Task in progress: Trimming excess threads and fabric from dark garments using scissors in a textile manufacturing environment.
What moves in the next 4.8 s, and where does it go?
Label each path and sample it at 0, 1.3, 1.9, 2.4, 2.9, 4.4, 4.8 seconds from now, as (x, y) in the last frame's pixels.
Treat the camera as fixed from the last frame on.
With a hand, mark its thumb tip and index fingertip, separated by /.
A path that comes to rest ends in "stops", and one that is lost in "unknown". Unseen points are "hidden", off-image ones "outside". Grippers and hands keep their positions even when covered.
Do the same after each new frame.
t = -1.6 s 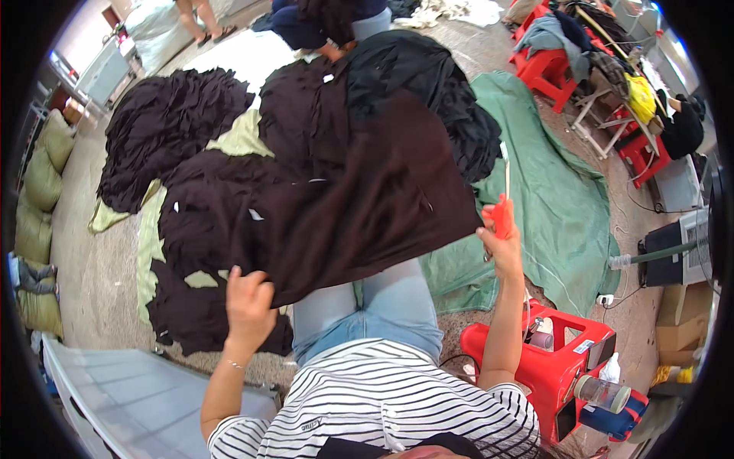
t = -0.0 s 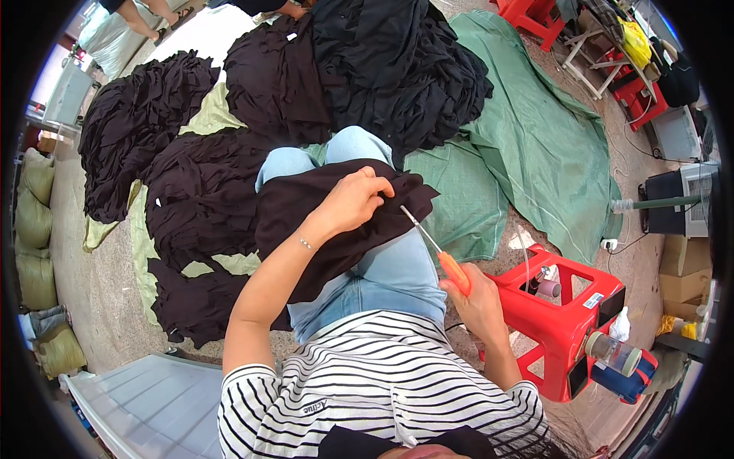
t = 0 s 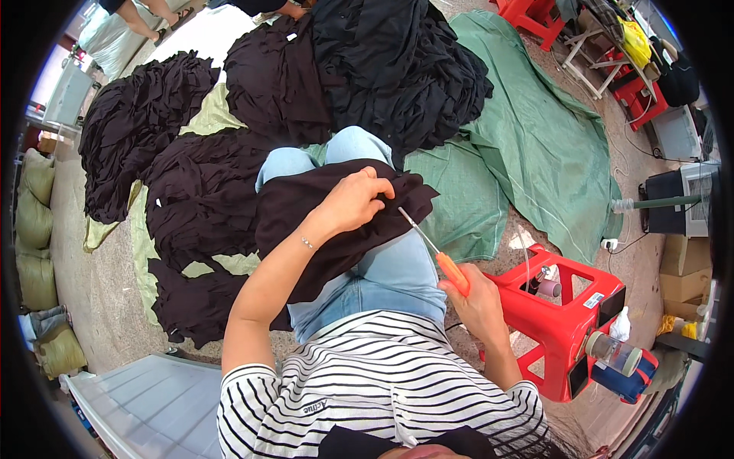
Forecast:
orange-handled thread trimmer: (450, 267) (466, 251) (456, 254) (473, 257) (449, 269) (509, 241) (496, 243)
dark maroon garment: (321, 229) (335, 230) (332, 226) (328, 233) (330, 230) (336, 215) (284, 230)
left hand: (379, 202)/(387, 196) (397, 190)/(409, 186) (394, 188)/(397, 181) (397, 222)/(379, 204) (385, 191)/(390, 182) (441, 189)/(399, 158) (394, 226)/(417, 167)
right hand: (438, 285)/(454, 274) (453, 266)/(473, 265) (445, 269)/(466, 275) (458, 271)/(478, 270) (436, 285)/(457, 285) (495, 247)/(505, 258) (483, 247)/(489, 237)

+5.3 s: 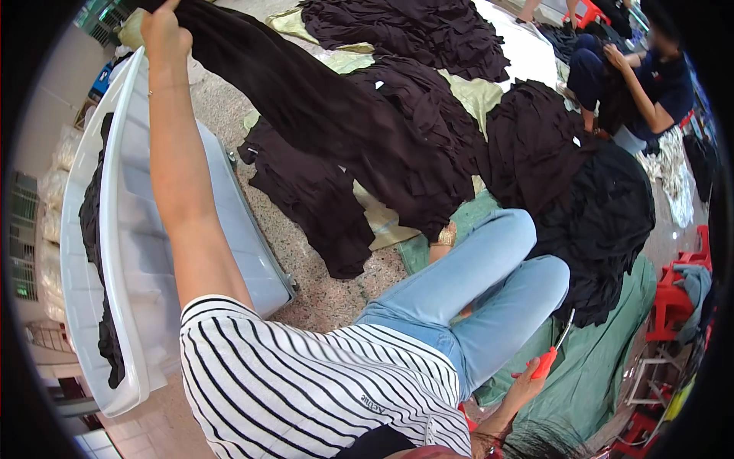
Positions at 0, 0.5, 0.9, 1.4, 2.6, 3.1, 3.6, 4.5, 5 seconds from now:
orange-handled thread trimmer: (546, 361) (548, 364) (534, 377) hidden hidden hidden hidden hidden hidden
dark maroon garment: (315, 106) (319, 187) (307, 177) stops
bundle of dark maroon garments: (413, 120) (413, 120) (413, 120) (413, 120) (413, 120) (413, 120) (413, 120) (428, 99) (373, 47)
left hand: outside (323, 144)/(320, 132) (387, 213)/(401, 194) (423, 180)/(443, 168) (454, 166)/(451, 148) (400, 196)/(432, 180) (447, 141)/(472, 116) (414, 47)/(409, 42) outside
right hand: (539, 358)/(552, 351) (541, 359)/(552, 354) (530, 370)/(537, 368) (502, 397)/(514, 397) (496, 389)/(510, 386) (478, 409)/(490, 409) (489, 388)/(498, 392) (492, 376)/(497, 382) (492, 370)/(499, 377)

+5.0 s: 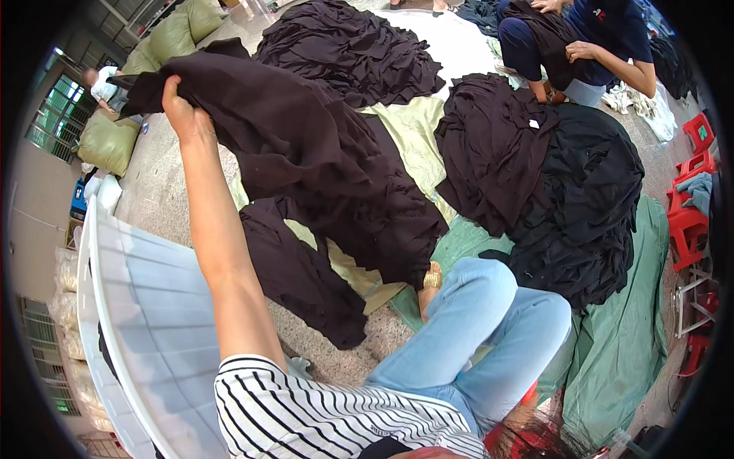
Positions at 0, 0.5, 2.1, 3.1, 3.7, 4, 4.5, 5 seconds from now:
orange-handled thread trimmer: hidden (546, 391) (553, 423) (568, 405) (571, 383) (561, 374) outside (631, 348)
bundle of dark maroon garments: (292, 132) (480, 293) (483, 334) (467, 299) (466, 299) (464, 295) (443, 333) (476, 289)
left hand: (178, 74)/(182, 65) (595, 344)/(605, 275) (304, 219)/(310, 219) (445, 313)/(453, 286) (427, 344)/(435, 342) (426, 330)/(429, 329) outside (522, 258)/(520, 237)
right hand: (518, 389)/(528, 390) (539, 388)/(544, 390) (546, 413)/(562, 410) (560, 408)/(573, 402) (559, 389)/(583, 379) (544, 382)/(567, 371) (584, 458)/(616, 447) (615, 353)/(628, 342)

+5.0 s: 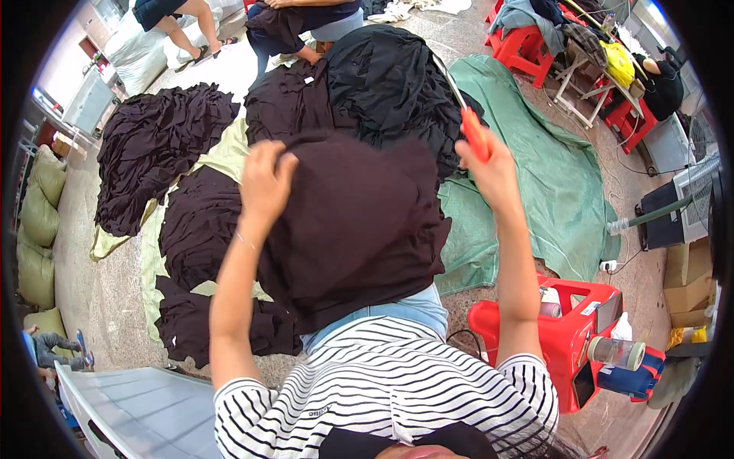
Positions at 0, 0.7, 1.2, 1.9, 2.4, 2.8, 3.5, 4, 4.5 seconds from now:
orange-handled thread trimmer: (473, 131) (445, 160) (551, 115) (443, 147) (441, 246) (408, 272) (418, 251) (430, 245) (442, 243)
bundle of dark maroon garments: (350, 227) (358, 236) (343, 215) (359, 234) (353, 240) stops
left hand: (294, 160)/(281, 149) (309, 226)/(312, 211) (158, 210)/(139, 184) (322, 191)/(310, 182) (348, 194)/(348, 185) (355, 200)/(363, 190) (350, 198)/(348, 190) (361, 184)/(359, 178) (376, 186)/(383, 178)
right hand: (460, 147)/(467, 131) (432, 171)/(437, 164) (504, 120)/(526, 84) (439, 160)/(448, 134) (426, 260)/(432, 230) (397, 280)/(407, 261) (409, 264)/(431, 257) (418, 254)/(436, 246) (432, 251)/(449, 244)

